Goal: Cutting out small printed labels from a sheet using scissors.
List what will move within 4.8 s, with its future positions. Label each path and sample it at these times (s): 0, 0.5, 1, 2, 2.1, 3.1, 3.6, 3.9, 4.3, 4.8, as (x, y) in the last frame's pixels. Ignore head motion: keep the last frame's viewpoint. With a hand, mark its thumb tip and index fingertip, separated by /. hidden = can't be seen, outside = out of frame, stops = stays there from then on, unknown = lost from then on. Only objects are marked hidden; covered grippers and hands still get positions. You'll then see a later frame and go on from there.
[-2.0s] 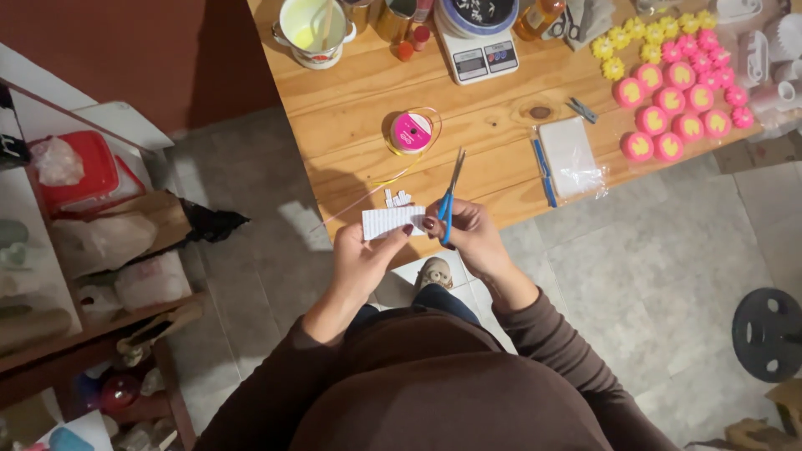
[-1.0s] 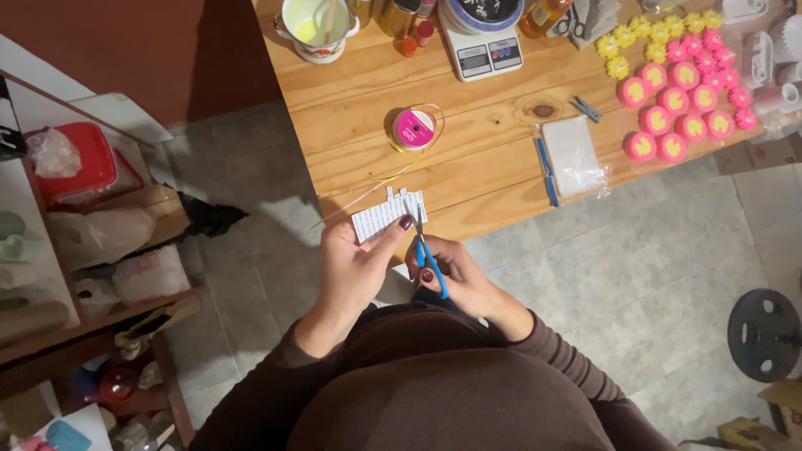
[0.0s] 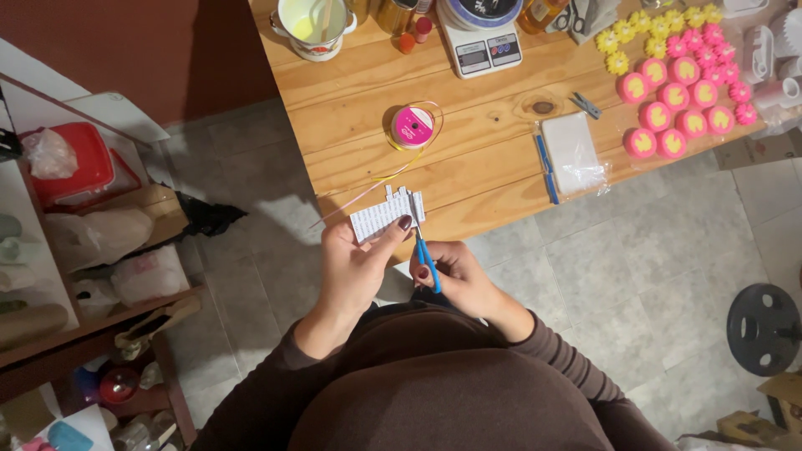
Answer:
blue-handled scissors: (421, 243) (410, 226) (440, 195) (424, 246) (423, 246) (428, 249) (425, 248) (427, 248) (425, 248) (432, 250)
white printed label sheet: (382, 218) (378, 203) (396, 218) (393, 216) (393, 216) (397, 219) (393, 217) (393, 219) (391, 221) (377, 197)
left hand: (402, 225)/(403, 211) (390, 206)/(388, 195) (405, 227)/(407, 213) (398, 229)/(404, 217) (398, 228)/(404, 218) (401, 231)/(407, 220) (398, 230)/(404, 219) (401, 230)/(407, 223) (403, 227)/(411, 213) (386, 206)/(392, 194)
right hand: (419, 275)/(420, 281) (411, 234)/(414, 254) (424, 215)/(421, 214) (421, 283)/(418, 277) (421, 284)/(418, 278) (426, 285)/(421, 279) (424, 288)/(427, 289) (425, 285)/(426, 289) (422, 275)/(426, 285) (450, 285)/(446, 296)

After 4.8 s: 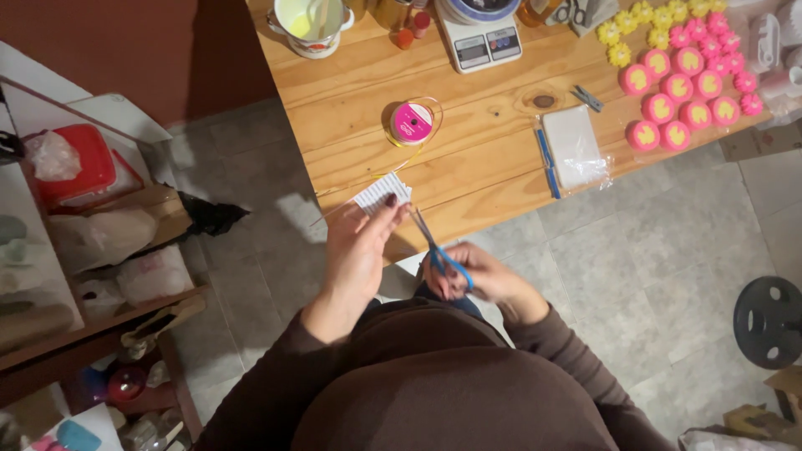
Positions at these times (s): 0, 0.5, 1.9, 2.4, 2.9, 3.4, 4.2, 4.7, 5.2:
blue-handled scissors: (434, 247) (446, 233) (430, 245) (427, 247) (425, 248) (424, 248) (443, 204) (419, 246) (418, 244)
white printed label sheet: (377, 194) (357, 203) (398, 209) (398, 213) (395, 214) (396, 216) (404, 213) (394, 206) (395, 207)
left hand: (387, 203)/(392, 191) (363, 213)/(365, 206) (401, 223)/(407, 212) (400, 229)/(406, 221) (399, 228)/(405, 220) (399, 227)/(406, 218) (401, 230)/(403, 221) (390, 218)/(391, 222) (392, 219)/(392, 221)
right hand: (451, 282)/(447, 292) (437, 239)/(437, 235) (427, 286)/(417, 270) (422, 288)/(419, 273) (422, 288)/(424, 285) (421, 277)/(426, 283) (430, 225)/(430, 225) (417, 279)/(417, 273) (416, 275)/(415, 274)

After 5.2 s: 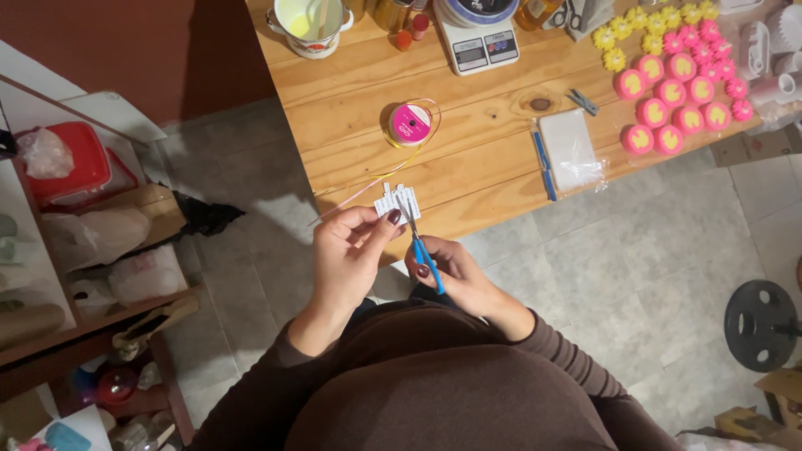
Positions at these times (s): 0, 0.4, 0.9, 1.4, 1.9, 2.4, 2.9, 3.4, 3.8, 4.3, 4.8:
blue-handled scissors: (417, 243) (416, 243) (418, 241) (420, 225) (416, 237) (417, 239) (415, 239) (413, 233) (417, 232) (415, 239) (417, 240)
white printed label sheet: (395, 207) (392, 208) (394, 207) (382, 192) (398, 199) (399, 202) (397, 203) (396, 202) (388, 200) (403, 203) (404, 204)
left hand: (392, 219)/(392, 221) (391, 218)/(390, 225) (395, 216)/(395, 221) (382, 205)/(385, 201) (389, 209)/(391, 207) (392, 210)/(394, 208) (391, 211)/(392, 209) (392, 211)/(392, 209) (380, 209)/(381, 205) (398, 212)/(399, 206) (399, 212)/(398, 207)
right hand: (416, 274)/(415, 273) (415, 277)/(417, 281) (416, 265)/(419, 272) (425, 235)/(420, 256) (414, 265)/(416, 268) (414, 264)/(416, 267) (414, 269)/(418, 275) (412, 255)/(414, 265) (421, 242)/(415, 258) (411, 262)/(412, 266) (414, 262)/(415, 266)

